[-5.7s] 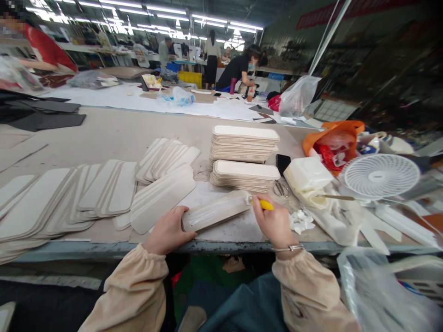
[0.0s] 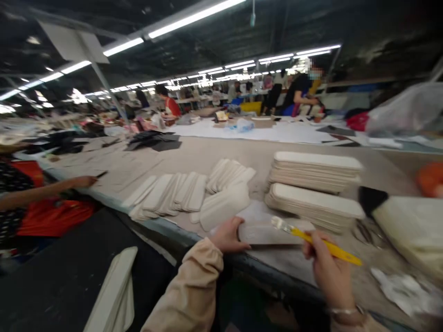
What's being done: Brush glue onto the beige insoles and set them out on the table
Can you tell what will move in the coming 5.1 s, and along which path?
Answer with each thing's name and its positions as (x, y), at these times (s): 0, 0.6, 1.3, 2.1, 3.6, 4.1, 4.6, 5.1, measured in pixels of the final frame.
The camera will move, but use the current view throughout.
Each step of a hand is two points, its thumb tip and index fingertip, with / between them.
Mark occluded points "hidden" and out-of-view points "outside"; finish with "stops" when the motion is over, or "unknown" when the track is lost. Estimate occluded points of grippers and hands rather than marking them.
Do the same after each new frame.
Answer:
yellow-handled glue brush: (315, 241) (282, 241) (291, 248) (292, 250) (326, 237) (348, 243) (356, 247) (389, 248)
off-white insole pad: (225, 206) (225, 206) (225, 206) (225, 206) (225, 206) (231, 204) (232, 205) (266, 219)
left hand: (252, 253)/(248, 225) (250, 245)/(247, 224) (249, 243)/(247, 224) (249, 244)/(245, 224) (248, 250)/(246, 223) (225, 218)/(222, 210) (224, 218)/(221, 210) (252, 231)/(248, 230)
right hand: (314, 235)/(306, 234) (284, 233)/(282, 243) (284, 243)/(286, 246) (286, 248)/(282, 244) (324, 231)/(319, 234) (348, 239)/(339, 238) (360, 245)/(347, 242) (363, 255)/(373, 250)

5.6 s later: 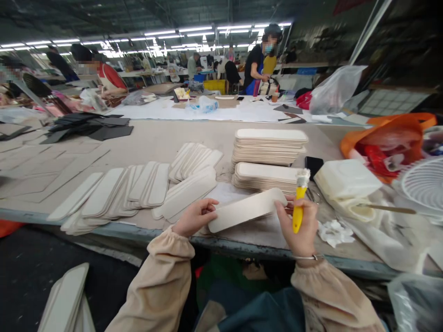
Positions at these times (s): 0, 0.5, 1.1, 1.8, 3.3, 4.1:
yellow-handled glue brush: (300, 199) (284, 199) (314, 203) (348, 212) (289, 210) (302, 209)
off-white insole pad: (247, 209) (240, 208) (241, 209) (256, 208) (241, 217) (247, 216)
left hand: (220, 216)/(220, 205) (215, 210)/(214, 203) (216, 204)/(211, 197) (246, 224)/(252, 191) (213, 219)/(209, 210) (215, 216)/(211, 204)
right hand: (277, 206)/(292, 205) (269, 205)/(276, 204) (296, 204)/(307, 206) (331, 210)/(340, 213) (274, 217)/(282, 213) (281, 213)/(297, 210)

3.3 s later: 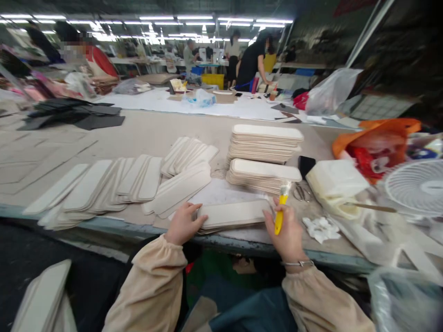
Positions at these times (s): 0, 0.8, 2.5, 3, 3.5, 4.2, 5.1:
yellow-handled glue brush: (282, 207) (294, 206) (305, 170) (314, 173) (317, 176) (327, 176) (332, 176)
beige insole board: hidden hidden (260, 203) (265, 208) (266, 210) (271, 205) (266, 205)
off-white insole pad: (234, 213) (236, 212) (260, 204) (264, 208) (265, 210) (271, 205) (265, 205)
left hand: (206, 215)/(203, 205) (208, 212)/(204, 199) (249, 222)/(258, 218) (255, 230)/(264, 224) (252, 231)/(260, 226) (256, 233)/(260, 223) (248, 226)/(252, 220)
right hand: (266, 213)/(274, 210) (274, 210)/(289, 207) (282, 171)/(303, 171) (295, 172)/(311, 175) (298, 174)/(316, 177) (303, 176)/(326, 179) (303, 177)/(328, 181)

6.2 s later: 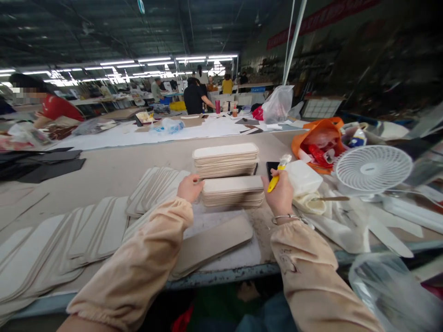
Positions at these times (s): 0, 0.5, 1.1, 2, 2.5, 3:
yellow-handled glue brush: (277, 176) (341, 200) (346, 205) (355, 204) hidden hidden
left hand: (202, 183)/(200, 180) (190, 262)/(187, 228) (184, 269)/(182, 236) (182, 265)/(182, 239) (182, 273)/(181, 241) (183, 278)/(179, 244)
right hand: (264, 178)/(272, 175) (348, 191)/(332, 194) (341, 194)/(335, 212) (348, 192)/(341, 212) unknown

